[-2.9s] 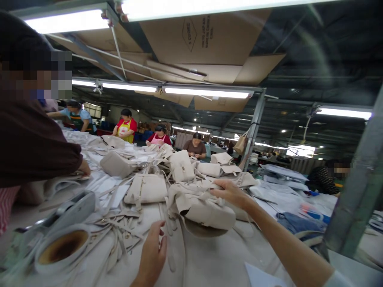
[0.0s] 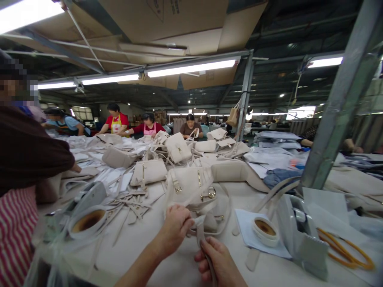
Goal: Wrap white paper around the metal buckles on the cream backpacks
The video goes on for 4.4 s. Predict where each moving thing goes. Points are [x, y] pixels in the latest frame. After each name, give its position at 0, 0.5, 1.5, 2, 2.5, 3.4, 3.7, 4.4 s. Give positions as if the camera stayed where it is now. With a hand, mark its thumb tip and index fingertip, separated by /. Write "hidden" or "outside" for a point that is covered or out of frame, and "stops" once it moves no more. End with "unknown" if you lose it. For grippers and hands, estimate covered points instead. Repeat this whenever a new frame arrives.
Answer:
cream leather tag with metal buckle: [201, 235] [192, 246] [200, 254] [194, 256] [194, 269] [198, 266] [193, 269] [194, 277]
left hand: [191, 220]/[190, 229] [189, 224]/[190, 228] [193, 258]/[204, 260] [195, 260]/[188, 247] [197, 280]/[191, 280] [196, 279]/[196, 283] [199, 280]/[196, 278] [193, 274]/[186, 271]
right hand: [196, 236]/[199, 248] [196, 236]/[199, 249] [202, 279]/outside [201, 284]/[195, 270] [194, 269]/[195, 249] [202, 270]/[201, 259] [199, 279]/[196, 263] outside/[199, 282]

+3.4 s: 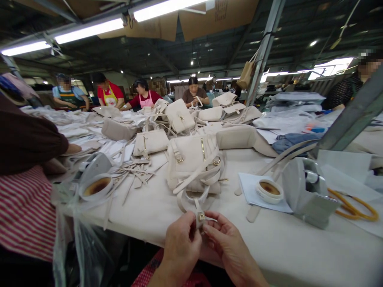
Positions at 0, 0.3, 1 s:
cream leather tag with metal buckle: [200, 221] [195, 224] [196, 229]
left hand: [197, 230]/[197, 234] [201, 232]/[198, 230] [195, 227]/[188, 225]
right hand: [204, 225]/[203, 215] [201, 233]/[198, 219] [201, 239]/[200, 232]

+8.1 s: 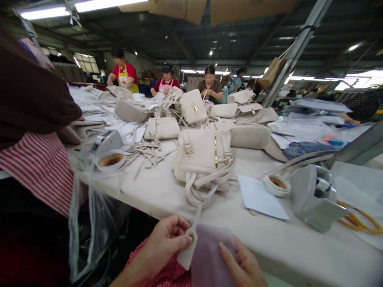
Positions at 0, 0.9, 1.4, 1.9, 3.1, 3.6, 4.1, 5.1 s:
cream leather tag with metal buckle: [188, 248] [189, 246] [181, 239] hidden hidden hidden hidden hidden
white wrapping paper sheet: [211, 257] [194, 241] [193, 238] [187, 238] [226, 242] [208, 235] [196, 234] [191, 223]
left hand: [196, 240]/[189, 235] [177, 233]/[179, 237] [177, 239]/[170, 246] [178, 247]/[176, 254] [214, 228]/[211, 226] [199, 209]/[211, 223] [203, 220]/[203, 226] [195, 221]/[196, 221]
right hand: [222, 244]/[219, 237] [196, 230]/[199, 213] [202, 213]/[196, 213] [190, 218]/[196, 208] unknown

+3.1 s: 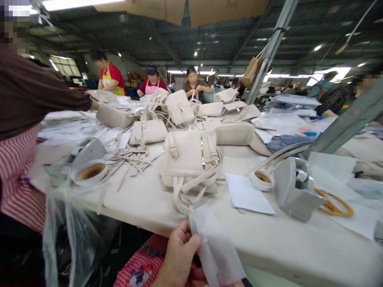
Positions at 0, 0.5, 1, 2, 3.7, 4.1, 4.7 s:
white wrapping paper sheet: [215, 249] [196, 245] [184, 245] [179, 233] hidden hidden [181, 236]
small piece of clear tape: hidden hidden hidden hidden hidden [254, 219] [183, 222]
left hand: [202, 235]/[201, 232] [185, 218]/[199, 230] [190, 229]/[191, 235] [183, 230]/[184, 230] unknown

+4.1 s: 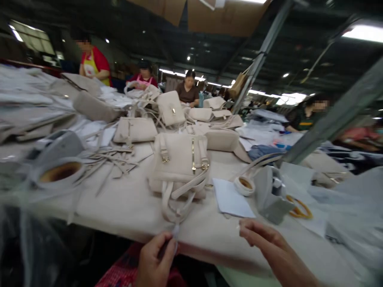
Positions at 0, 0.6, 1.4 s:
white wrapping paper sheet: hidden [166, 250] [166, 260]
small piece of clear tape: [239, 227] [168, 233] hidden
right hand: [238, 230]/[242, 240] [169, 236]/[179, 248] [165, 238]/[166, 231]

